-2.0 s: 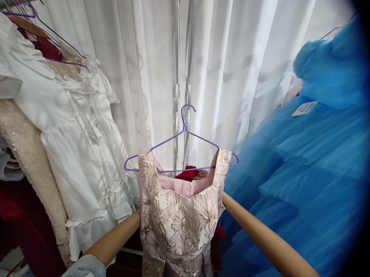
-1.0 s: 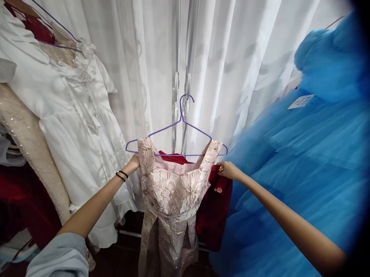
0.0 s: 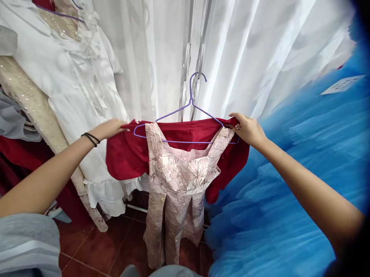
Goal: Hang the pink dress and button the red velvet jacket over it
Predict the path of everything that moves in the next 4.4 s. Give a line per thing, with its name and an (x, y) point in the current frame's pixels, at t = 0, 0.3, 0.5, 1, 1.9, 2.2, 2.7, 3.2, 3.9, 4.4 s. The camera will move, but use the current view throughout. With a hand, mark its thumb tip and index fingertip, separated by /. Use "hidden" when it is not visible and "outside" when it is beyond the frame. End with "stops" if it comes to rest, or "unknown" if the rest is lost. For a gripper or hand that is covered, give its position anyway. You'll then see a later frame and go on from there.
red velvet jacket: (184, 135) (178, 126) (177, 129) (190, 128) (196, 132) (185, 157) (184, 154) (184, 157) (185, 153) (192, 157)
left hand: (129, 129)/(128, 131) (111, 101)/(116, 99) (122, 118)/(122, 118) (148, 145)/(148, 142) (170, 150)/(158, 157) (191, 160)/(179, 167) (176, 114)/(176, 113) (168, 120)/(167, 122) (184, 131)/(182, 132) (188, 134)/(194, 125)
right hand: (230, 125)/(228, 115) (228, 120)/(230, 107) (233, 124)/(231, 119) (248, 128)/(246, 124) (269, 130)/(265, 130) (200, 153)/(199, 151) (213, 114)/(209, 113) (206, 123)/(207, 126) (207, 164)/(203, 154) (161, 172)/(166, 160)

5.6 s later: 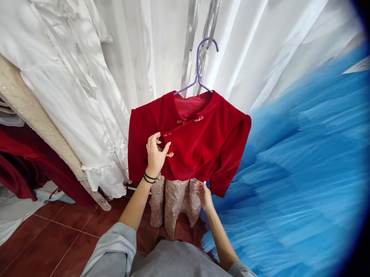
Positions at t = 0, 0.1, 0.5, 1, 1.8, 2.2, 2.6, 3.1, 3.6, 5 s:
red velvet jacket: (186, 145) (187, 145) (185, 152) (185, 156) (186, 151) (185, 145) (184, 142) (185, 142) stops
left hand: (168, 142)/(159, 134) (169, 148)/(159, 142) (181, 172)/(173, 166) (177, 176)/(174, 181) (167, 136)/(163, 131) (168, 131)/(164, 133) (167, 131)/(163, 131) (168, 127)/(165, 126) (167, 126)/(164, 126) (163, 129)/(158, 129)
right hand: (204, 181)/(200, 183) (207, 181)/(210, 179) (186, 142)/(180, 138) (179, 143)/(180, 147) (173, 128)/(168, 112) (186, 114)/(186, 115) (194, 104)/(196, 106) (189, 110)/(191, 112) (187, 106)/(190, 113) (190, 198)/(190, 186)

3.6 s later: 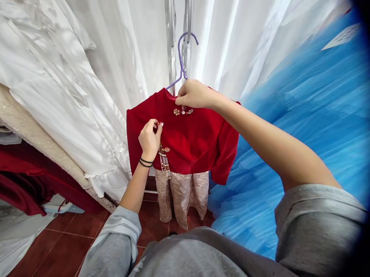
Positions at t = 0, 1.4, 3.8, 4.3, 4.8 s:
red velvet jacket: (182, 138) (184, 136) hidden hidden (186, 219)
pink brocade dress: (182, 192) (182, 192) (179, 170) (179, 164) (181, 165)
left hand: (160, 124)/(158, 124) (158, 128)/(152, 128) (159, 175)/(156, 176) (161, 173)/(159, 172) (131, 142)/(127, 137)
right hand: (177, 101)/(180, 108) (193, 189)/(191, 179) unknown

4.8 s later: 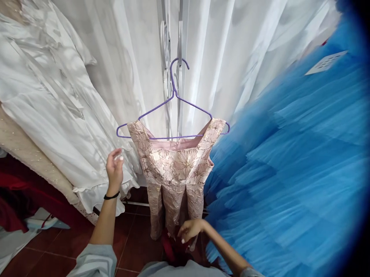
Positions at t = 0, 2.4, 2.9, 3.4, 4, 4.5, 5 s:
pink brocade dress: (175, 181) hidden (170, 211) (161, 194) (179, 184) (182, 178) (179, 178)

